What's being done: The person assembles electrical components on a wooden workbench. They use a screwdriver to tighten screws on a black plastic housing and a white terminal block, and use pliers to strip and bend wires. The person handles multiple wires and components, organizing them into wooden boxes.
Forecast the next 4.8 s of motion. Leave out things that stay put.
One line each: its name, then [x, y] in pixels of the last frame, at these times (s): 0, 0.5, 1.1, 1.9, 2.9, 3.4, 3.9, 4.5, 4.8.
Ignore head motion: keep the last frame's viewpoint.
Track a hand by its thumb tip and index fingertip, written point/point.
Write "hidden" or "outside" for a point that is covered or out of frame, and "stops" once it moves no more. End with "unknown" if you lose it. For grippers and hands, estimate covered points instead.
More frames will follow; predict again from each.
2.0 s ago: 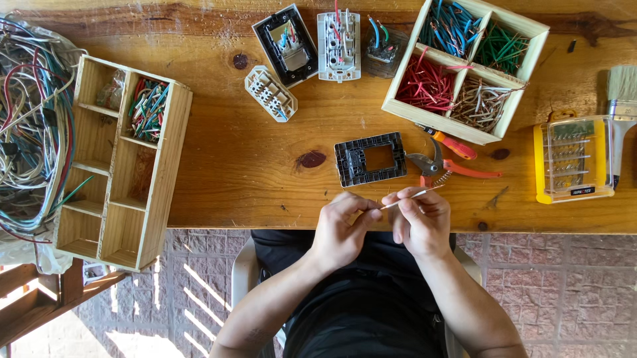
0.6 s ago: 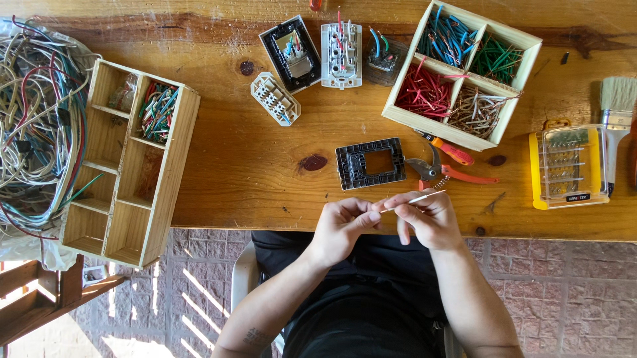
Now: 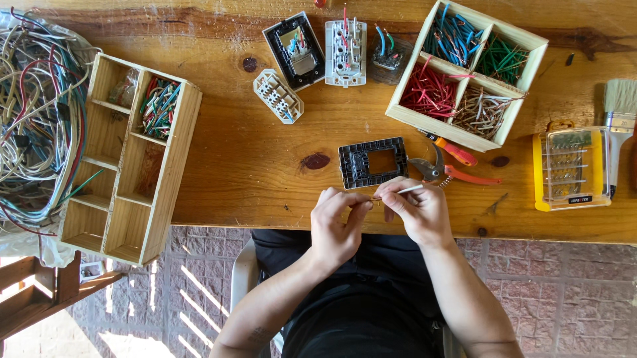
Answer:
short white wire: [402, 192] [410, 159] [383, 156] [373, 157] [372, 166] stops
orange and red screwdriver: [452, 149] [452, 149] [452, 149] [452, 149] [454, 147] [464, 155] [403, 191] stops
left hand: [368, 201]/[368, 201] [368, 186]/[352, 140] [364, 183]/[356, 149] [364, 184]/[356, 150] [374, 192]/[354, 161] [371, 196]/[360, 161] [375, 196]/[364, 155] stops
right hand: [381, 196]/[381, 196] [385, 158]/[384, 155] [370, 156]/[371, 153] [365, 157]/[372, 161] [466, 154]/[467, 150] [463, 160]/[471, 154] [401, 196]/[405, 186] stops

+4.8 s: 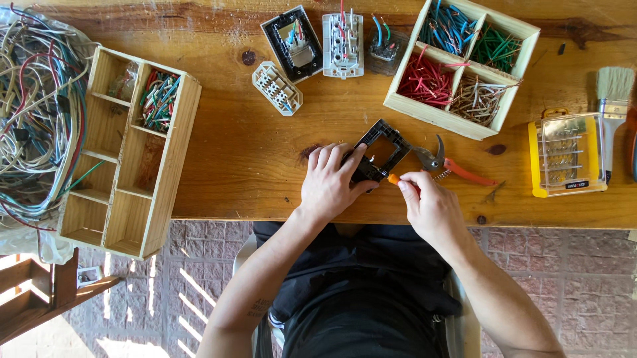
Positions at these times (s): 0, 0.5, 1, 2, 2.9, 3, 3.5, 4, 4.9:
right hand: [401, 184]/[403, 179] [396, 183]/[401, 176] [394, 183]/[400, 177] [391, 178]/[394, 172] [388, 175]/[394, 168] [389, 174]/[394, 170] [386, 176]/[387, 168] [386, 168]/[382, 169] [387, 169]/[388, 192]

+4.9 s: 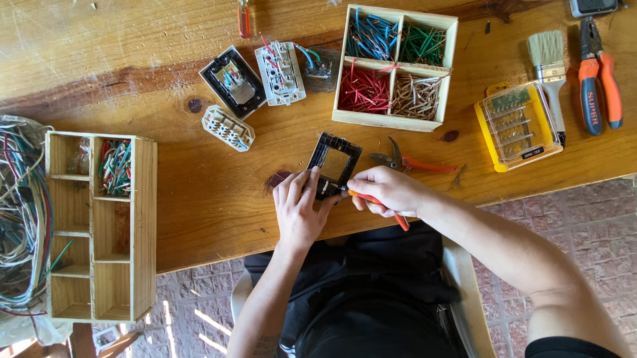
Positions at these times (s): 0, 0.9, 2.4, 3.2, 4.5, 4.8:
black plastic switch housing: [331, 167] [326, 166] [325, 149] stops
short white wire: [325, 186] hidden [317, 166] stops
orange and red screwdriver: [366, 198] [373, 144] [387, 145] stops
left hand: [341, 196]/[317, 169] [336, 192]/[309, 163] [339, 175]/[312, 154] stops
right hand: [347, 184]/[353, 205] [374, 150]/[368, 142] [385, 93]/[389, 87] [374, 89]/[377, 91] [396, 87]/[396, 94] [403, 87]/[405, 90]

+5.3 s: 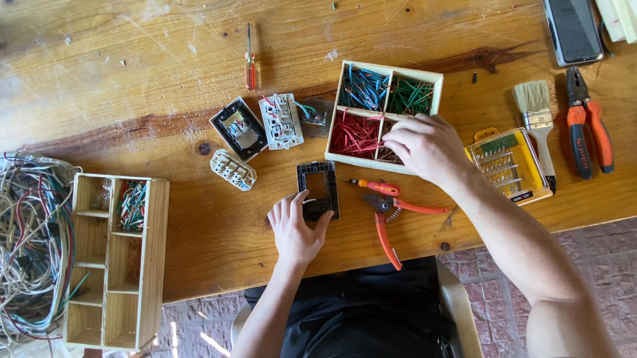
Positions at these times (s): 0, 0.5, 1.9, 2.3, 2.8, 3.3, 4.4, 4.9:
short red wire: hidden [414, 157] [344, 256] [340, 243] [331, 248] [318, 261] [313, 244] [328, 227]
left hand: [331, 213]/[305, 191] [297, 227]/[286, 209] [329, 261]/[327, 260] [334, 256]/[329, 243] [318, 252]/[319, 253] [308, 264]/[312, 262] [305, 243]/[301, 246] [313, 229]/[315, 235]
right hand: [388, 140]/[388, 142] [411, 160]/[410, 158] [353, 254]/[346, 256] [345, 244]/[344, 241] [334, 251]/[334, 250] [343, 256]/[338, 241] [355, 221]/[360, 232] [322, 235]/[319, 225]

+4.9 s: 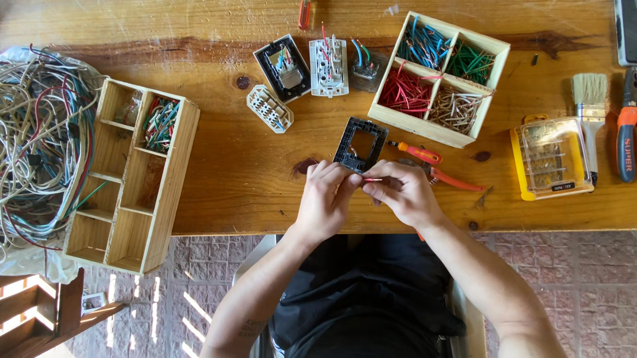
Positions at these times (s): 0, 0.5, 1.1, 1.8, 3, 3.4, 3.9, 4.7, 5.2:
orange and red screwdriver: [417, 152] [417, 152] [417, 152] [417, 152] [417, 152] [412, 153] [406, 173] [400, 172] [401, 173]
short red wire: [372, 179] [380, 154] [381, 158] [370, 159] [366, 166] [364, 171] stops
left hand: [358, 176]/[357, 185] [347, 175]/[349, 135] [352, 174]/[349, 157] [357, 173]/[352, 156] [354, 174]/[350, 157] [354, 175]/[351, 158] [354, 174]/[352, 155] [356, 176]/[352, 159] [358, 176]/[353, 160]
right hand: [363, 187]/[361, 177] [377, 154]/[374, 150] [374, 161]/[377, 159] [371, 162]/[372, 161] [363, 176]/[367, 162] [415, 157]/[418, 148] [408, 179]/[410, 168] [394, 177]/[394, 167] [397, 177]/[395, 168]

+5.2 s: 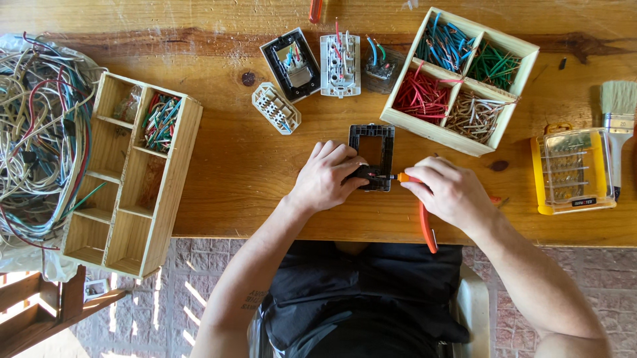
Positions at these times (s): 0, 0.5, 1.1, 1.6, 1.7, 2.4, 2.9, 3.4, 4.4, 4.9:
black plastic switch housing: [370, 158] [368, 157] [370, 157] [369, 156] [370, 156] [369, 156] [369, 157] [373, 157] [377, 158] [380, 168]
orange and red screwdriver: [412, 179] [412, 177] [414, 177] [413, 173] [413, 175] [411, 180] [410, 181] [413, 188] [417, 195] [454, 180]
left hand: [367, 182]/[362, 164] [366, 181]/[362, 163] [368, 181]/[363, 163] [367, 179]/[361, 162] [368, 180]/[362, 162] [369, 178]/[364, 162] [368, 179]/[365, 164] [369, 179]/[367, 164] [370, 179]/[370, 165] [343, 174]/[345, 141]
right hand: [408, 184]/[406, 174] [405, 181]/[407, 172] [412, 183]/[411, 166] [411, 178]/[411, 170] [409, 179]/[409, 171] [404, 179]/[405, 180] [406, 174]/[409, 191] [404, 178]/[409, 201] [407, 179]/[415, 204] [452, 173]/[451, 191]

